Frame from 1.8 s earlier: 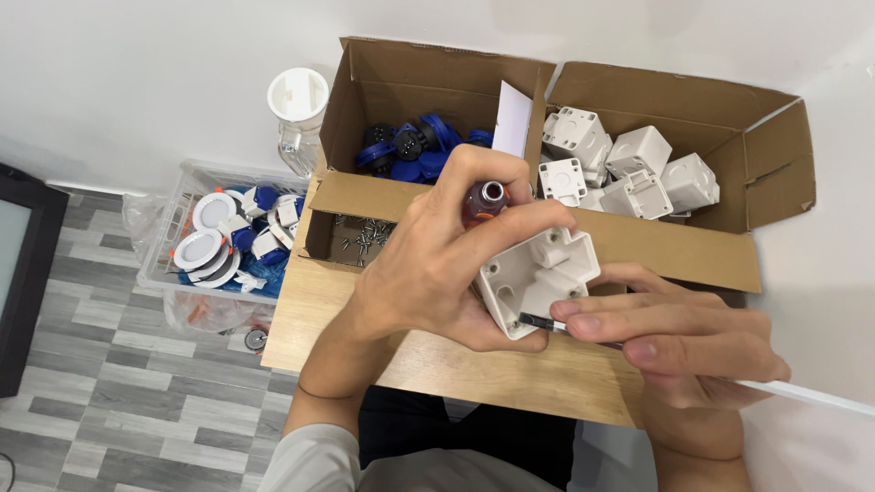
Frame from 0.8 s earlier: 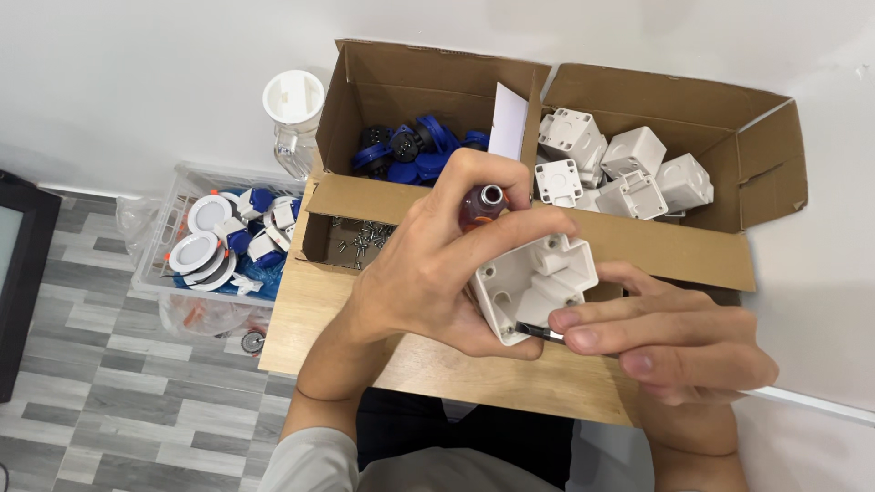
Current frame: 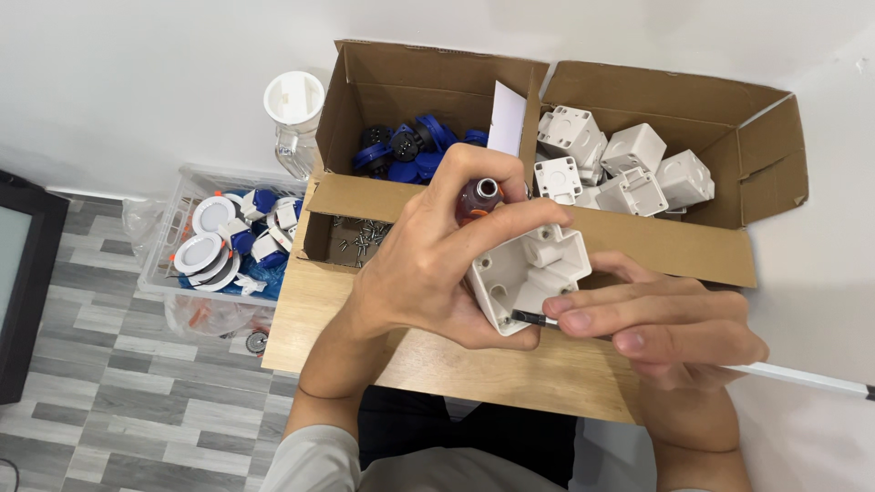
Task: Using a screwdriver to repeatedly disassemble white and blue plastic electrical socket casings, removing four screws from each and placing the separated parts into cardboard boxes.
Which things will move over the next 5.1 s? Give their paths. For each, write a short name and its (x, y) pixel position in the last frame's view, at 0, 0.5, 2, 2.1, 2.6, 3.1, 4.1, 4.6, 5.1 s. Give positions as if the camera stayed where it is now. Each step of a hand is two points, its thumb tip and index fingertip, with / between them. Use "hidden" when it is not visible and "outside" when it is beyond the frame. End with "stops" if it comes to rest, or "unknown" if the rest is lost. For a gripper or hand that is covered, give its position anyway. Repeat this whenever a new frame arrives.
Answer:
white plastic socket casing: (528, 277) (529, 280) (534, 284) (533, 283) (556, 289) (562, 293) (566, 299) stops
translucent dark red screwdriver handle: (480, 198) (484, 198) (488, 204) (488, 203) (485, 243) (493, 278) (496, 296) (494, 290) (498, 281)
metal screwdriver shaft with black tips: (704, 358) (707, 356) (709, 361) (709, 361) (740, 378) (746, 367) (755, 378) (748, 376) (747, 387)
left hand: (556, 322)/(561, 208) (553, 323)/(561, 211) (563, 332)/(566, 217) (564, 328)/(565, 217) (587, 290)/(583, 220) (584, 282)/(591, 236) (585, 264)/(587, 258) (571, 263)/(586, 251) (579, 267)/(592, 239)
right hand: (648, 352)/(626, 346) (662, 356)/(639, 347) (654, 363)/(631, 350) (652, 362)/(634, 352) (690, 341)/(699, 343) (718, 350)/(710, 337) (696, 350)/(705, 345) (719, 365)/(703, 342) (736, 386)/(715, 338)

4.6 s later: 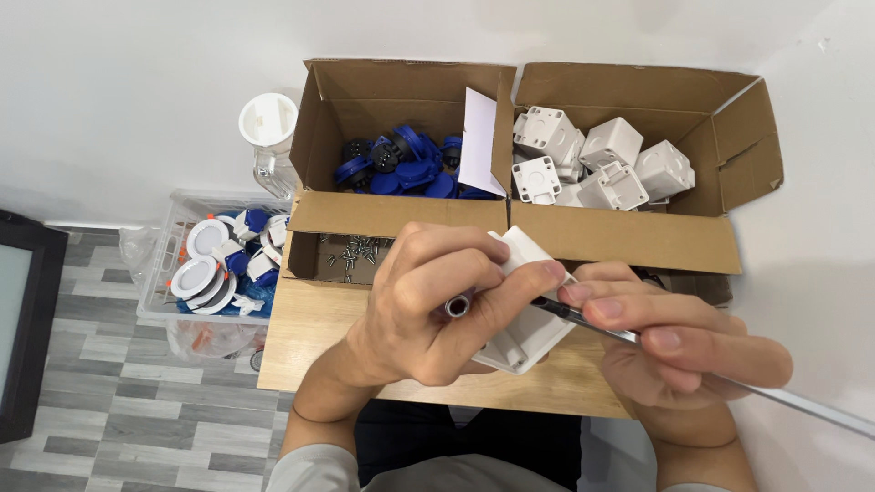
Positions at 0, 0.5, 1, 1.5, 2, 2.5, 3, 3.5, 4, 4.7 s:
white plastic socket casing: (526, 306) (529, 303) (526, 303) (530, 306) (531, 302) (533, 306) (533, 309) (519, 305) (488, 301) (490, 292)
translucent dark red screwdriver handle: (457, 303) (458, 295) (453, 294) (448, 288) (448, 268) (450, 272) (448, 263) (438, 251) (426, 229) (402, 241)
metal screwdriver shaft with black tips: (711, 373) (711, 385) (698, 393) (686, 387) (663, 379) (680, 380) (702, 377) (788, 346) (779, 331) (682, 375)
left hand: (531, 271)/(542, 259) (538, 275)/(546, 247) (542, 294)/(544, 242) (551, 325)/(538, 244) (557, 340)/(532, 227) (563, 345)/(532, 229) (559, 362)/(534, 227) (557, 329)/(527, 227) (541, 318)/(521, 233) (544, 307)/(495, 223)
right hand: (683, 364)/(666, 341) (701, 384)/(678, 337) (675, 374)/(663, 338) (656, 369)/(642, 334) (631, 361)/(637, 335) (632, 360)/(620, 327) (657, 364)/(649, 329) (805, 368)/(773, 318) (782, 347)/(726, 299) (655, 370)/(622, 316)

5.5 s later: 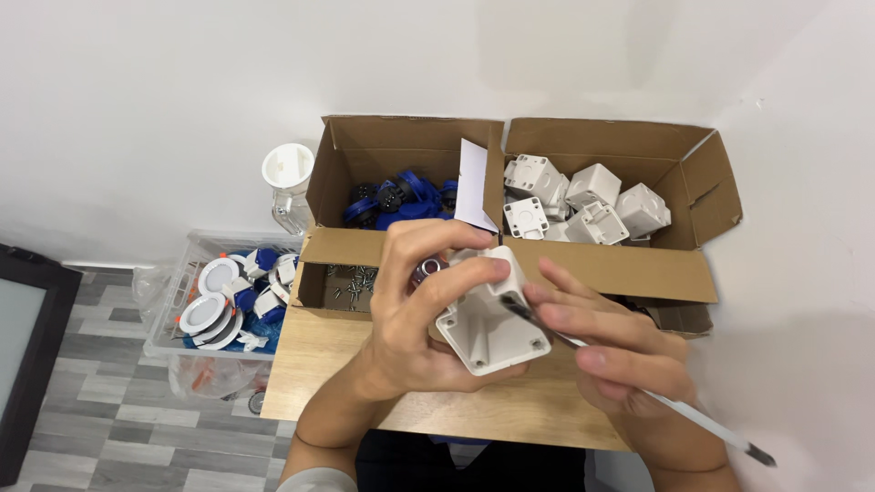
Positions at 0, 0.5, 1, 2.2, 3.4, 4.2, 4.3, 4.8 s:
translucent dark red screwdriver handle: (428, 272) (411, 286) (416, 301) (413, 298) (412, 294) stops
left hand: (534, 355)/(503, 266) (518, 330)/(486, 265) (502, 315)/(491, 276) (519, 319)/(490, 272) (514, 315)/(488, 268) (509, 302)/(489, 263) (508, 300)/(491, 263) (521, 306)/(489, 260)
right hand: (615, 381)/(585, 359) (594, 382)/(587, 371) (601, 387)/(585, 370) (590, 381)/(587, 369) (590, 377)/(580, 367) (580, 346)/(575, 350) (580, 345)/(580, 352) (576, 339)/(572, 348)

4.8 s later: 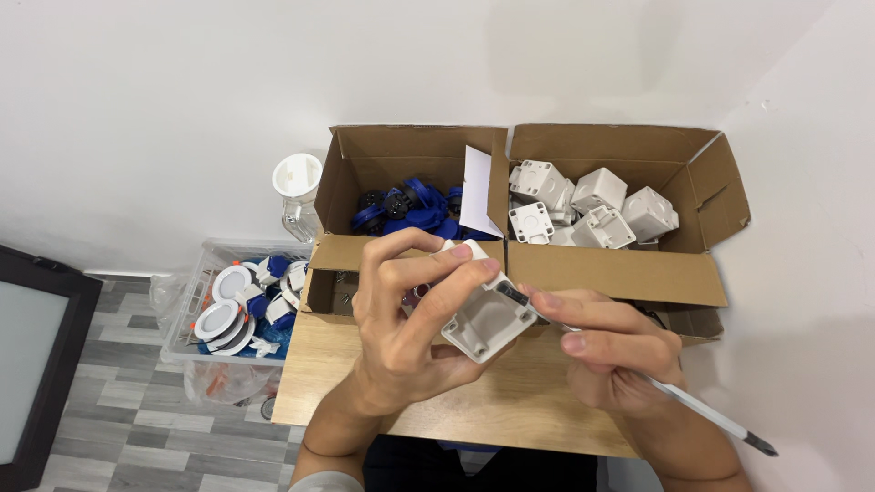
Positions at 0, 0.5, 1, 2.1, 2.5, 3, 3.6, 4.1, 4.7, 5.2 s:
white plastic socket casing: (487, 305) (488, 303) (485, 301) (483, 300) (482, 299) (484, 301) (476, 318) (494, 393) (487, 407) (487, 405)
translucent dark red screwdriver handle: (418, 292) (420, 290) (416, 291) (415, 289) (416, 290) (419, 289) (404, 288) (446, 354) hidden hidden
metal screwdriver shaft with black tips: (636, 369) (642, 369) (636, 366) (635, 366) (632, 358) (620, 358) (626, 387) (688, 420) (567, 470) (543, 455)
left hand: (521, 309)/(488, 264) (519, 306)/(488, 261) (515, 303)/(488, 261) (517, 304)/(486, 260) (509, 296)/(487, 257) (520, 306)/(489, 260) (522, 343)/(476, 262) (536, 425)/(499, 343) (513, 415)/(486, 370) (504, 418)/(483, 371)
right hand: (577, 341)/(573, 351) (580, 341)/(577, 348) (576, 338)/(573, 348) (574, 335)/(569, 343) (576, 329)/(563, 335) (575, 348)/(551, 337) (597, 375)/(566, 360) (726, 471)/(667, 409) (529, 442)/(534, 439) (514, 427)/(518, 426)

